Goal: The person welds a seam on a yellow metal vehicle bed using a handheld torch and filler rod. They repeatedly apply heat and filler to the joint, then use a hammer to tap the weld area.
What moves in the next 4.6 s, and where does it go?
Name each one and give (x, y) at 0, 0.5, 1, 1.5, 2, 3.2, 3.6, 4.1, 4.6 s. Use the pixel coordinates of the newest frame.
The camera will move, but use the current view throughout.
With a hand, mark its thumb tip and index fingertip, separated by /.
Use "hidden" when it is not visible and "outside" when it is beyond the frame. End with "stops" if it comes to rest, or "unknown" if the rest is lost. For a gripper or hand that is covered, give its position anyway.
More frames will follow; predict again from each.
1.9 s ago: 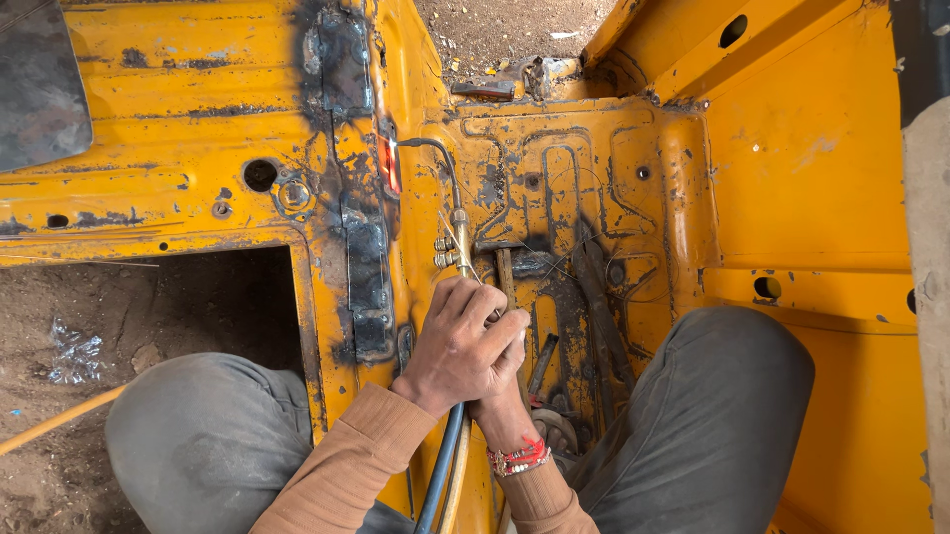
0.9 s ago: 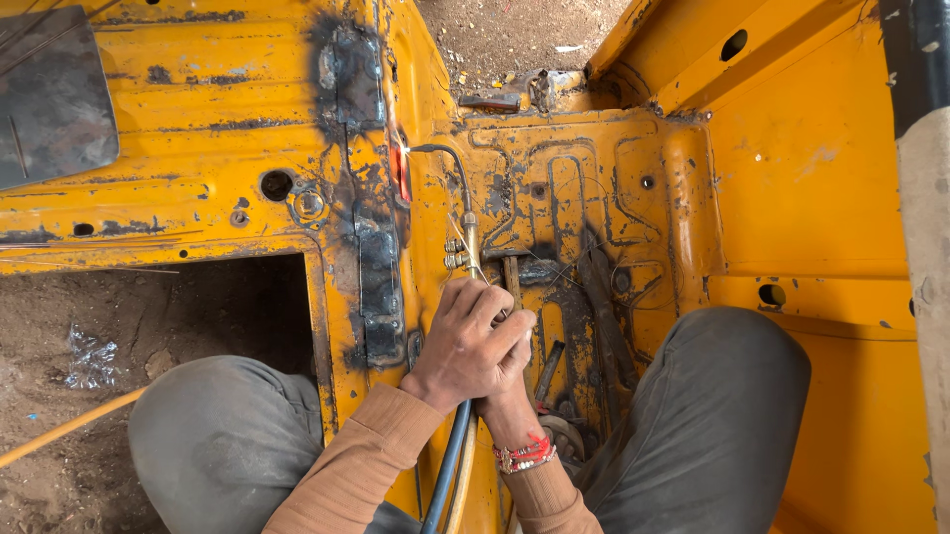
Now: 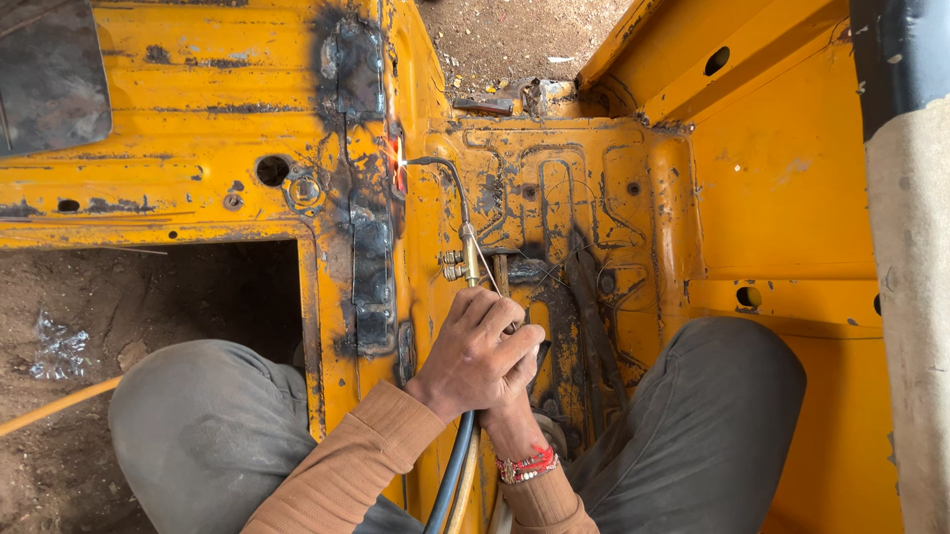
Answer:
brass gas welding torch: (471, 252) (470, 256) (469, 259) (471, 254) (470, 248) (474, 245) (471, 249) (470, 251) (493, 257)
short thin filler rod: (484, 263) (486, 263) (489, 264) (482, 261) (481, 257) (482, 255) (485, 259) (491, 261) (427, 249)
right hand: (517, 337)/(488, 318) (515, 340)/(489, 323) (520, 339)/(502, 332) (507, 343)/(481, 323) (493, 333)/(482, 313) (493, 326)/(481, 314) (497, 329)/(486, 313) (502, 334)/(484, 315) (498, 335)/(492, 320)

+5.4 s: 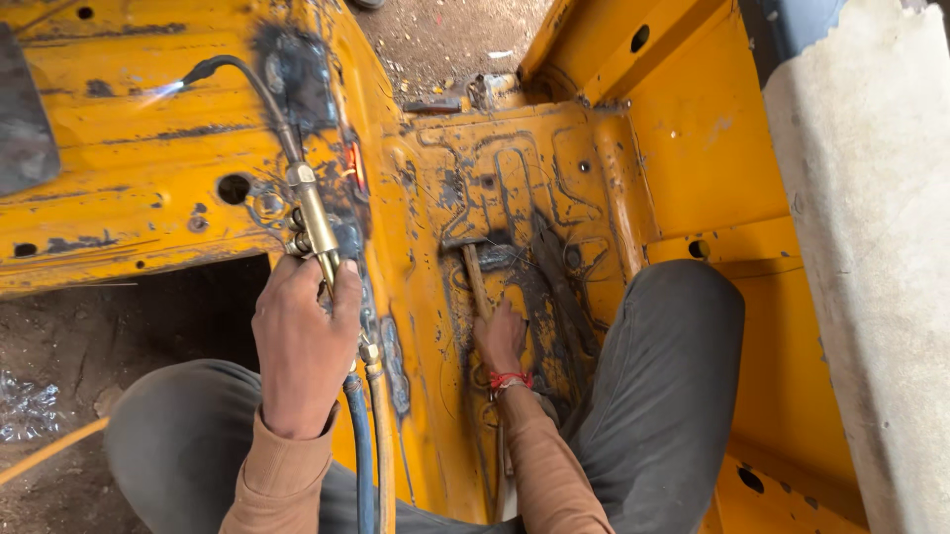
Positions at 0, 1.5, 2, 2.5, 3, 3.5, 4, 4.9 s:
brass gas welding torch: (313, 212) (291, 214) (299, 208) (295, 208) (298, 204) (301, 202) (306, 207) (309, 209)
wooden-handled hammer: (479, 292) (415, 196) (408, 200) (398, 216) (400, 223) (406, 218) (398, 184) (403, 237)
short thin filler rod: (270, 231) (244, 248) (252, 238) hidden hidden hidden hidden hidden
left hand: (350, 266)/(338, 276) (328, 264)/(318, 273) (334, 262)/(323, 268) (330, 261)/(319, 267) (333, 258)/(323, 262) (335, 258)/(326, 262) (341, 261)/(329, 267) (342, 262)/(330, 269)
right hand: (480, 310)/(499, 297) (416, 248)/(428, 211) (410, 250)/(419, 210) (397, 256)/(409, 217) (399, 268)/(415, 229) (400, 271)/(417, 231) (395, 231)/(407, 188) (400, 284)/(416, 243)

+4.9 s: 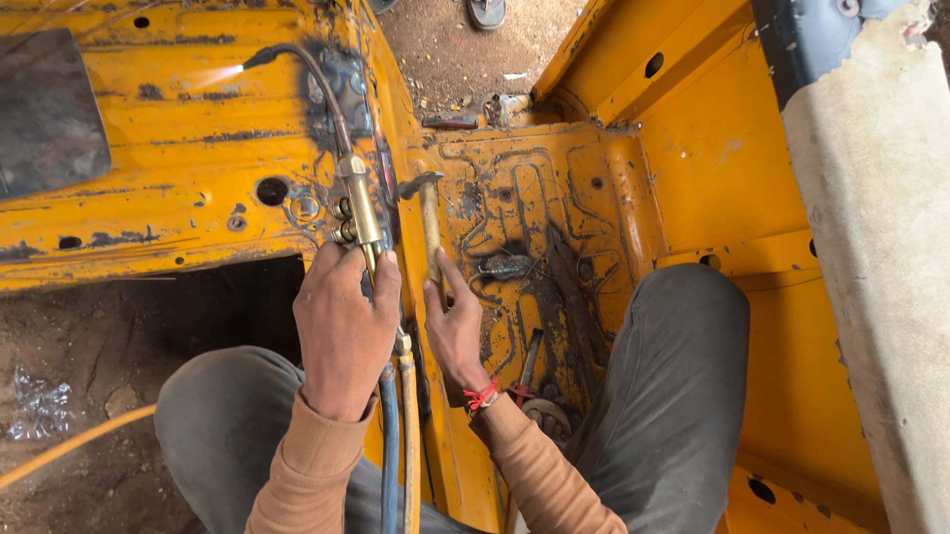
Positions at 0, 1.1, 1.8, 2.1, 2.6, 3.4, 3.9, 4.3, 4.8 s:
brass gas welding torch: (361, 203) (506, 239) (558, 146) (524, 142) (497, 136) (482, 193) (473, 201) stops
wooden-handled hammer: (432, 237) (480, 306) (480, 306) (480, 306) hidden hidden hidden hidden hidden
left hand: (389, 254)/(376, 261) (502, 306)/(496, 286) (321, 130)/(325, 111) (311, 97)/(310, 79) (333, 140)/(337, 127) (367, 106)/(359, 94) (373, 112)/(367, 102) stops
right hand: (428, 282)/(444, 243) (497, 251)/(506, 266) (546, 150)/(546, 158) (514, 148)/(518, 144) (470, 109)/(474, 110) (471, 196)/(475, 194) (462, 202)/(468, 199) (461, 203)/(464, 198) (458, 206)/(461, 204)

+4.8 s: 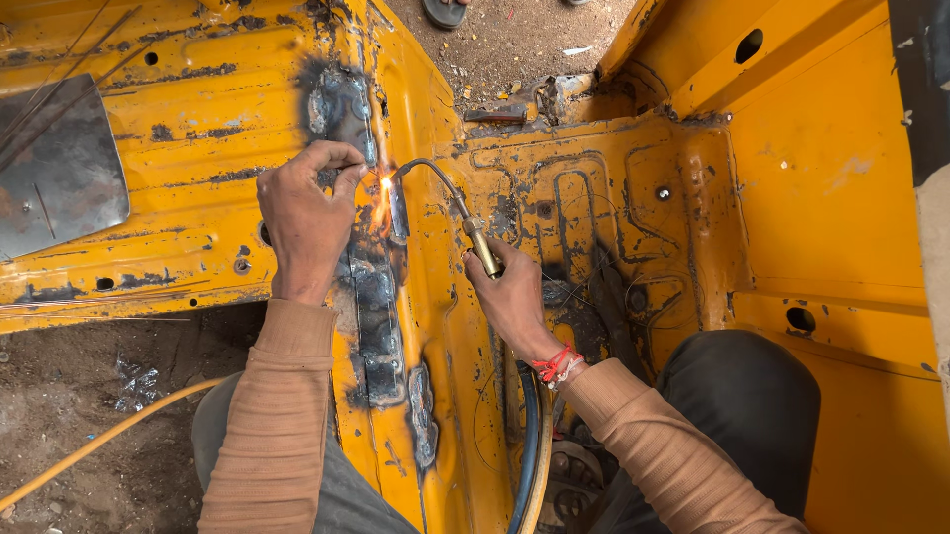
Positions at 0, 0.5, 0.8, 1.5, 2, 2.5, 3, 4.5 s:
brass gas welding torch: (482, 249) (482, 250) (483, 250) (481, 251) (480, 252) (480, 254) (479, 254) (465, 267)
left hand: (363, 170)/(357, 160) (363, 170)/(358, 161) (362, 172)/(358, 162) (365, 173)/(360, 163) (365, 173)/(361, 162) (366, 173)/(363, 164) (367, 175)/(364, 164) (369, 179)/(380, 180)
right hand: (468, 257)/(477, 247) (468, 257)/(475, 248) (468, 257)/(474, 252) (467, 259)/(475, 251) (467, 259)/(474, 251) (467, 261)/(473, 254) (466, 262)/(473, 255) (448, 269)/(452, 271)

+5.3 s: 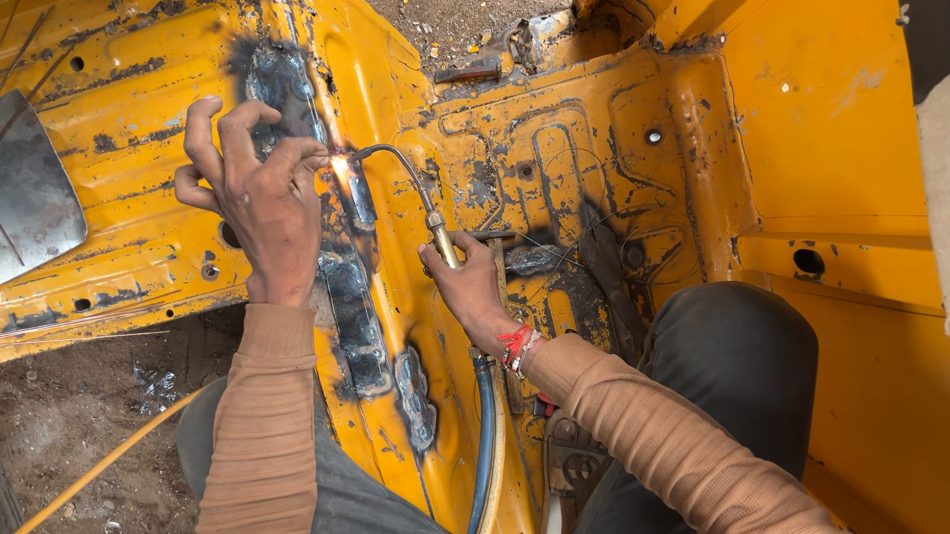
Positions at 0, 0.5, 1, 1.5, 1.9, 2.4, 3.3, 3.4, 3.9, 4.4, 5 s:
brass gas welding torch: (442, 242) (442, 242) (440, 242) (440, 242) (440, 242) (439, 243) (436, 241) (436, 240) (437, 241) (437, 240) (539, 181)
left hand: (303, 166)/(322, 169) (305, 162)/(322, 169) (309, 160)/(322, 169) (309, 161)/(321, 168) (305, 162)/(319, 168) (305, 161)/(319, 169) (300, 161)/(317, 170) (301, 160)/(317, 171) (301, 159)/(318, 167) (306, 160)/(320, 172) (317, 207)/(310, 164)
right hand: (422, 248)/(429, 250) (422, 248)/(430, 252) (420, 249)/(430, 253) (419, 249)/(427, 252) (419, 249)/(427, 252) (418, 249)/(428, 251) (414, 248)/(425, 248) (414, 248)/(426, 249) (416, 248)/(428, 247) (417, 247)/(429, 246) (515, 189)/(529, 183)

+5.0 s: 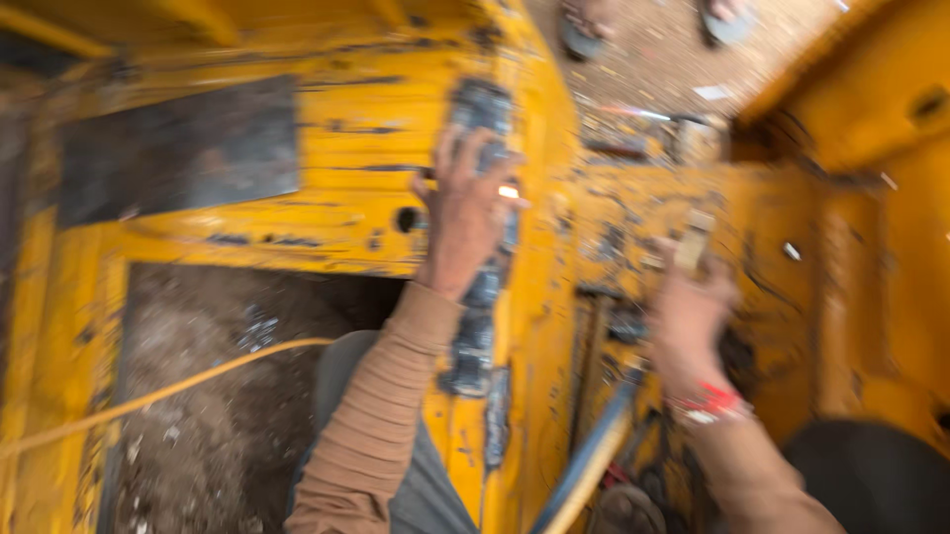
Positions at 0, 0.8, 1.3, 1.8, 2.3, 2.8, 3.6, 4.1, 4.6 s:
brass gas welding torch: (692, 245) (820, 266) (918, 283) (844, 310) (867, 326) (900, 345) (909, 349) (906, 339) (856, 336)
long thin filler rod: hidden (241, 111) (121, 148) (50, 390) (299, 429) (399, 379) (235, 517) (469, 312) (638, 164)
left hand: (503, 205)/(516, 170) (134, 249)/(119, 270) outside/(9, 261) outside (178, 340)/(180, 315) (335, 284)/(341, 268) (222, 366)/(273, 377) (279, 356)/(305, 386) (573, 272)/(570, 312)
right hand: (668, 244)/(679, 244) (806, 261)/(802, 259) (847, 285)/(837, 278) (807, 313)/(812, 303) (810, 332)/(822, 302) (841, 342)/(848, 309) (853, 347)/(863, 308) (850, 338)/(863, 299) (801, 332)/(841, 292)

